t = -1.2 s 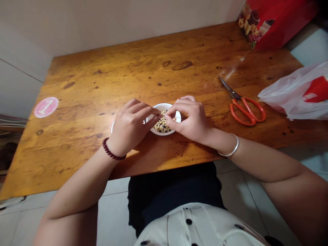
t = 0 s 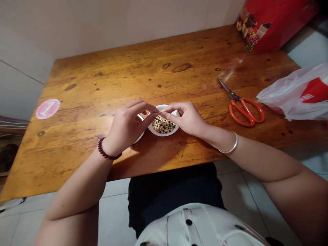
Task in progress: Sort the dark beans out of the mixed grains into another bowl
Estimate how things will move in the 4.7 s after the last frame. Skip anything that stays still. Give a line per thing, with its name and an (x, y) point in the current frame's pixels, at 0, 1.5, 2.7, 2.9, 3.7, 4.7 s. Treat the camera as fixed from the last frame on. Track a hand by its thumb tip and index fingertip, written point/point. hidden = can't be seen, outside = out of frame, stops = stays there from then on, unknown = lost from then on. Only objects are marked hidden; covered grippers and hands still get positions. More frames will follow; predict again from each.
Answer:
left hand: (157, 115)/(157, 114) (163, 119)/(160, 111) (164, 117)/(160, 111) (165, 117)/(160, 111) (163, 115)/(159, 108) (162, 112)/(158, 110)
right hand: (159, 114)/(158, 115) (163, 113)/(164, 116) (165, 113)/(165, 117) (165, 114)/(165, 118) (161, 113)/(160, 113) (164, 110)/(162, 112)

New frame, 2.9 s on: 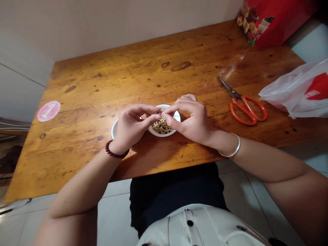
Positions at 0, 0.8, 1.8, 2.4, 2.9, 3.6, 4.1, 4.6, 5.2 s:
left hand: (164, 118)/(158, 111) (161, 116)/(157, 108) (160, 112)/(156, 110) (159, 110)/(155, 104) (160, 111)/(155, 105) (157, 115)/(156, 114) (150, 117)/(152, 117) (142, 117)/(144, 114) (132, 130)/(132, 134)
right hand: (163, 114)/(163, 118) (159, 113)/(158, 113) (162, 110)/(161, 112) (164, 111)/(165, 115) (164, 111)/(165, 114) (159, 117)/(158, 117) (158, 120)/(153, 115) (158, 117)/(155, 118) (159, 116)/(155, 112)

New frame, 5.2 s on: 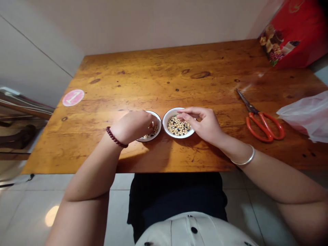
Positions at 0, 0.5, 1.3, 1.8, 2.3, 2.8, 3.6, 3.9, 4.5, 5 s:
left hand: (149, 126)/(148, 130) (149, 125)/(150, 130) (183, 119)/(182, 116) (182, 118)/(183, 117) (183, 119)/(183, 117) (177, 113)/(178, 114) (183, 112)/(179, 108) (183, 112)/(179, 108) (184, 113)/(177, 110) (184, 114)/(177, 111)
right hand: (181, 116)/(176, 112) (181, 118)/(178, 116) (189, 119)/(190, 124) (189, 120)/(191, 124) (187, 120)/(188, 124) (180, 117)/(179, 117) (189, 112)/(188, 114) (188, 112)/(187, 115) (190, 113)/(189, 117) (191, 113)/(191, 119)

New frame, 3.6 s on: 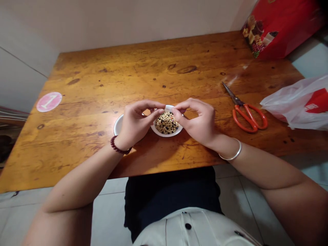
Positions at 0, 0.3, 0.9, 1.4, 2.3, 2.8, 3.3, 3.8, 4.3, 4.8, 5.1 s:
left hand: (166, 111)/(164, 107) (167, 111)/(163, 107) (167, 112)/(162, 109) (167, 113)/(161, 110) (166, 114)/(159, 107) (169, 119)/(161, 110) (168, 116)/(161, 110) (165, 117)/(166, 114) (163, 118)/(165, 114) (161, 117)/(165, 114) (164, 114)/(161, 109)
right hand: (173, 111)/(172, 113) (172, 111)/(172, 114) (173, 111)/(174, 116) (174, 112)/(175, 118) (166, 112)/(166, 114) (170, 115)/(173, 119) (169, 115)/(173, 119) (171, 117)/(174, 121) (170, 117)/(172, 120) (166, 116)/(166, 117) (165, 114)/(165, 116)

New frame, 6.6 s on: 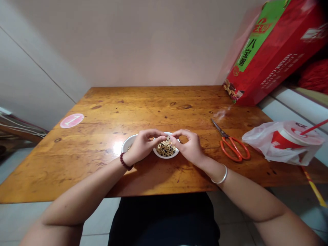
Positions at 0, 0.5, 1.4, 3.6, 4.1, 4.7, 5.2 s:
red and white drink cup with straw in a plastic bag: (287, 140) (287, 140) (287, 140) (287, 137) (267, 163) (214, 231) (214, 224)
right hand: (170, 138)/(170, 139) (169, 140)/(170, 142) (166, 139)/(165, 141) (277, 130)/outside unknown

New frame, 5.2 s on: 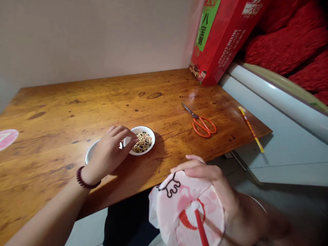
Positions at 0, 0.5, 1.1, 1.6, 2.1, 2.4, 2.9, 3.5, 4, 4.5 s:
red and white drink cup with straw in a plastic bag: (189, 208) (184, 214) (183, 213) (182, 210) (249, 139) (240, 97) (230, 95) stops
right hand: outside/(189, 177) outside/(180, 197) outside/(180, 198) (184, 237)/(182, 180) (247, 136)/(285, 96) (232, 92)/(263, 73) (225, 89)/(252, 78) (223, 128)/(224, 119) (242, 126)/(234, 121) (236, 126)/(235, 126)

